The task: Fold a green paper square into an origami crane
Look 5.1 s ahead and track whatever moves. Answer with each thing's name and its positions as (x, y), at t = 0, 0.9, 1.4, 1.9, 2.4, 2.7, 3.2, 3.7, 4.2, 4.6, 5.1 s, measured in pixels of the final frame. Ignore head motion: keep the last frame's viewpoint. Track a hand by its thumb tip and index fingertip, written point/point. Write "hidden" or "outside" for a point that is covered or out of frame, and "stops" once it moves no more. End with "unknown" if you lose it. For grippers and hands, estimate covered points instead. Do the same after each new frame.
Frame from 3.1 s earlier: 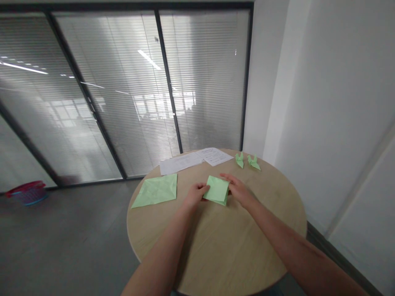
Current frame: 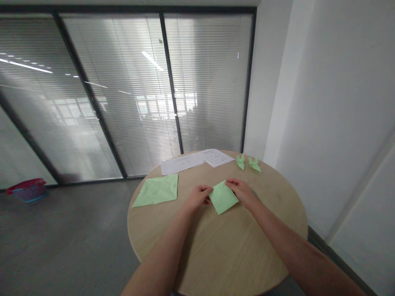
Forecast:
folded green origami paper: (223, 197) (220, 194) (218, 194) (219, 197) (220, 197) (220, 198) (219, 199) (218, 196) (217, 191) (212, 188) (213, 192)
left hand: (214, 188)/(213, 194) (213, 187)/(213, 192) (212, 186)/(211, 180) (212, 188)/(214, 186) (213, 189)/(215, 187) (214, 192)/(215, 190) (215, 188)/(216, 193) (215, 189)/(212, 186) (213, 188)/(212, 191) (209, 183)/(206, 181) (211, 184)/(206, 178)
right hand: (225, 183)/(225, 183) (223, 188)/(222, 177) (222, 190)/(219, 179) (222, 190)/(219, 185) (223, 188)/(220, 185) (222, 189)/(220, 188) (221, 193)/(217, 194) (220, 190)/(216, 186) (221, 189)/(218, 187) (222, 195)/(216, 182) (219, 197)/(214, 188)

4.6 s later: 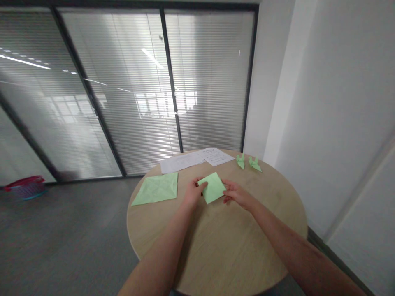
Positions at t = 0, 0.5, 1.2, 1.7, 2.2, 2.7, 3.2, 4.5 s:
folded green origami paper: (212, 187) (213, 191) (211, 188) (214, 192) (217, 197) (221, 188) (222, 191) (220, 198)
left hand: (209, 182)/(206, 180) (211, 183)/(206, 177) (209, 184)/(209, 183) (213, 187)/(213, 186) (215, 188)/(214, 188) (209, 180)/(209, 185) (213, 186)/(215, 184) (216, 191)/(214, 180)
right hand: (222, 194)/(216, 181) (219, 196)/(214, 188) (220, 203)/(213, 188) (225, 193)/(216, 183) (220, 192)/(220, 194) (225, 184)/(225, 187) (224, 185)/(222, 185) (220, 193)/(217, 191)

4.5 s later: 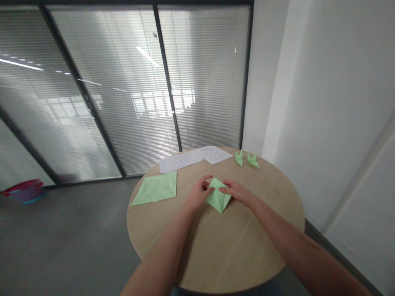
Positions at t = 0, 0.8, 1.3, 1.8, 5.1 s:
folded green origami paper: (218, 195) (219, 193) (220, 193) (219, 187) hidden
left hand: (215, 189)/(213, 178) (214, 185)/(214, 190) (218, 189)/(216, 194) (220, 190)/(217, 193) (215, 186)/(214, 188)
right hand: (218, 190)/(216, 189) (219, 189)/(218, 191) (219, 186)/(218, 188) (220, 182)/(220, 185) unknown

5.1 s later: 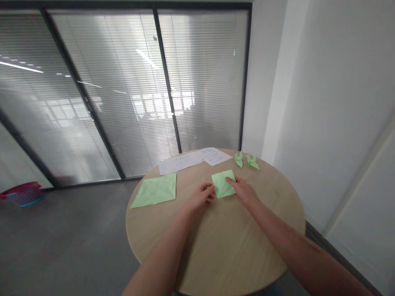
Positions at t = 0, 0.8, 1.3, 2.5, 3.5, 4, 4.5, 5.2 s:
folded green origami paper: hidden (217, 196) (217, 199) (217, 201) (217, 204) (215, 201) (216, 197) (215, 196)
left hand: (215, 188)/(214, 190) (212, 186)/(212, 185) (211, 189)/(213, 190) (211, 192)/(211, 196) (212, 192)/(211, 197) (210, 191)/(210, 195) (208, 186)/(207, 193) (207, 187)/(207, 191)

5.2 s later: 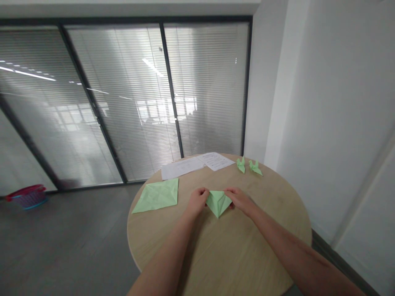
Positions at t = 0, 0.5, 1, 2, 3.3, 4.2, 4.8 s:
right hand: (224, 192)/(222, 198) (224, 192)/(223, 199) (224, 193)/(223, 199) (224, 193)/(222, 199) (221, 193)/(221, 199) (222, 192)/(219, 191) (222, 191)/(220, 192)

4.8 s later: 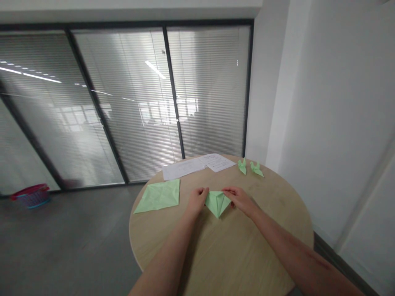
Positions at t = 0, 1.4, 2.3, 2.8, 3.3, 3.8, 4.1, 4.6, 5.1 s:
left hand: (209, 188)/(207, 197) (211, 188)/(209, 191) (221, 197)/(221, 197) (219, 200)/(218, 187) (213, 204)/(216, 185) (212, 200)/(215, 185) (210, 200)/(213, 183) (210, 202)/(219, 189) (215, 195)/(218, 190)
right hand: (223, 192)/(221, 193) (227, 188)/(226, 193) (227, 188)/(226, 191) (226, 188)/(224, 185) stops

